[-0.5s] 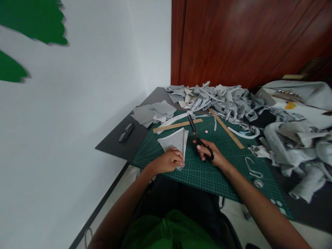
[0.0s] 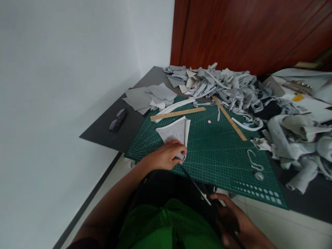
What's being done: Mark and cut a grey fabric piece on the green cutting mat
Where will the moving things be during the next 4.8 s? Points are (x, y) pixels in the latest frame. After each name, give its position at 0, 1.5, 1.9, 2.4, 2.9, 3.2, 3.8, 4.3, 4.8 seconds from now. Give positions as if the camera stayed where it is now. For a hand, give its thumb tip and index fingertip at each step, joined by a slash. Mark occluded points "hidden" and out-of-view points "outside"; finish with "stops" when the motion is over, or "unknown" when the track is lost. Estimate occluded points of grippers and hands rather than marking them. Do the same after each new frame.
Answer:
left hand: (182, 161)/(187, 160) (178, 157)/(187, 167) (180, 159)/(187, 168) (183, 160)/(188, 167) (183, 160)/(185, 167) (183, 159)/(186, 167) (182, 159)/(186, 167) (178, 155)/(185, 167) (180, 155)/(185, 166)

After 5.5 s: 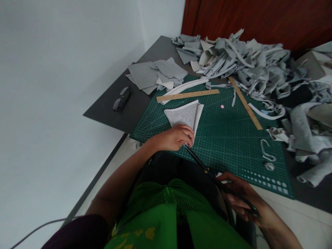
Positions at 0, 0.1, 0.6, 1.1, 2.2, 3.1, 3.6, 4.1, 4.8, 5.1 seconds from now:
black tailor's scissors: (217, 181) (216, 179) (216, 179) (217, 179) (228, 182) (250, 109) (251, 112) (261, 107) stops
grey fabric piece: (185, 118) (185, 119) (185, 119) (185, 119) (185, 119) (191, 109) (209, 123) (209, 128) (212, 121) (211, 120)
left hand: (186, 140)/(192, 151) (186, 140)/(192, 151) (186, 139)/(191, 150) (185, 139)/(191, 151) (186, 139)/(193, 150) (209, 128)/(207, 130) (222, 108)/(215, 112) (205, 126)/(212, 117) (203, 114)/(197, 107) (196, 112)/(200, 109)
right hand: (227, 195)/(217, 184) (228, 194)/(217, 183) (227, 193)/(217, 182) (226, 192)/(217, 182) (242, 202)/(228, 184) (247, 118)/(248, 114) (249, 122)/(245, 113) (217, 123)/(210, 114) (221, 110)/(220, 113) (225, 112)/(226, 114)

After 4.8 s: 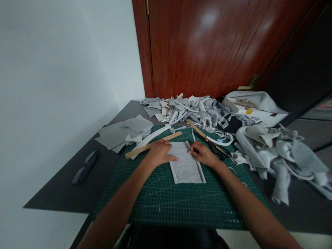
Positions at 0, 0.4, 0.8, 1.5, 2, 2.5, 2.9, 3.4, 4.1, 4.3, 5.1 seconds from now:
grey fabric piece: (186, 164) (185, 162) (185, 162) (185, 159) (189, 152) (190, 153) (193, 155) (188, 149) (189, 147) (191, 147) (190, 144)
left hand: (176, 159)/(169, 154) (169, 159)/(172, 155) (171, 163)/(168, 155) (170, 149)/(170, 149) (171, 134)/(170, 137) (178, 148)/(175, 138) (181, 159)/(181, 156) (174, 141)/(171, 140) (172, 143)/(169, 140) (172, 142)/(171, 137) (184, 147)/(180, 145)
right hand: (189, 151)/(190, 153) (194, 152)/(196, 153) (200, 156)/(196, 155) (196, 155)/(198, 155) (203, 139)/(206, 143) (200, 139)/(202, 139) (199, 141)/(201, 140) (204, 137)/(205, 143) (199, 148)/(200, 146) (205, 143)/(201, 140) (200, 141)/(198, 143)

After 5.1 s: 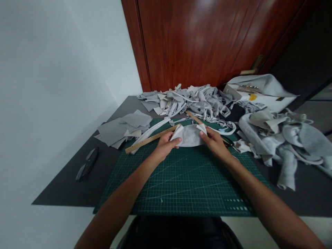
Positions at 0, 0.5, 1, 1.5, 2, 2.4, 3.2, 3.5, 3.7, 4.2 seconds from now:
left hand: (183, 139)/(179, 137) (183, 138)/(179, 134) (181, 136)/(175, 139) (173, 130)/(169, 133) (172, 130)/(172, 130) (174, 132)/(171, 132) (172, 130)/(169, 131) (173, 131)/(169, 131) (174, 131)/(172, 128) (173, 131)/(170, 131)
right hand: (200, 132)/(198, 134) (201, 131)/(201, 136) (202, 129)/(209, 131) (211, 126)/(210, 133) (196, 133)/(201, 133) (205, 128)/(207, 131) (214, 125)/(211, 126) (216, 124)/(214, 125) stops

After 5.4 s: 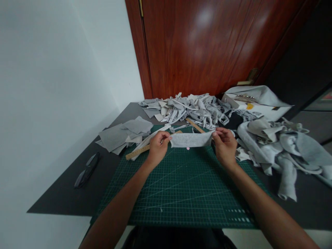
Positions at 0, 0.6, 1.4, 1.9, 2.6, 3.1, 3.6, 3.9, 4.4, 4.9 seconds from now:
grey fabric piece: (191, 140) (190, 140) (189, 140) (188, 140) (186, 141) (187, 140) (191, 144) (191, 144) (192, 150) (185, 159)
left hand: (171, 137)/(169, 137) (170, 135)/(168, 134) (168, 133)/(165, 133) (166, 133)/(166, 131) (163, 133)/(164, 134) (163, 134)/(161, 129) (169, 136)/(171, 134) (169, 136)/(170, 135) (171, 136)/(172, 140) (168, 133)/(170, 137)
right hand: (213, 132)/(216, 130) (212, 134)/(211, 132) (212, 135)/(213, 135) (210, 134)/(212, 130) (208, 135)/(208, 137) (210, 134)/(210, 132) (214, 133)/(212, 135) (214, 134)/(211, 136) (216, 135)/(213, 139) (186, 171)/(199, 178)

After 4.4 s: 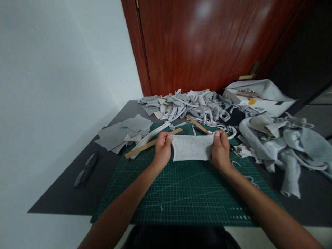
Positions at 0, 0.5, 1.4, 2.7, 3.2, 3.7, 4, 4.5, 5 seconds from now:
grey fabric piece: (192, 148) (185, 157) (182, 158) (182, 144) (182, 143) stops
left hand: (170, 134)/(171, 138) (166, 131)/(169, 135) (170, 135)/(171, 140) (156, 128)/(157, 131) (157, 128)/(158, 131) stops
right hand: (217, 132)/(213, 137) (186, 170)/(199, 176) (185, 165)/(178, 161) (203, 136)/(206, 140) (203, 136)/(206, 138) (203, 135)/(207, 136) (203, 136)/(208, 137) (204, 135)/(208, 136) (207, 134)/(209, 134)

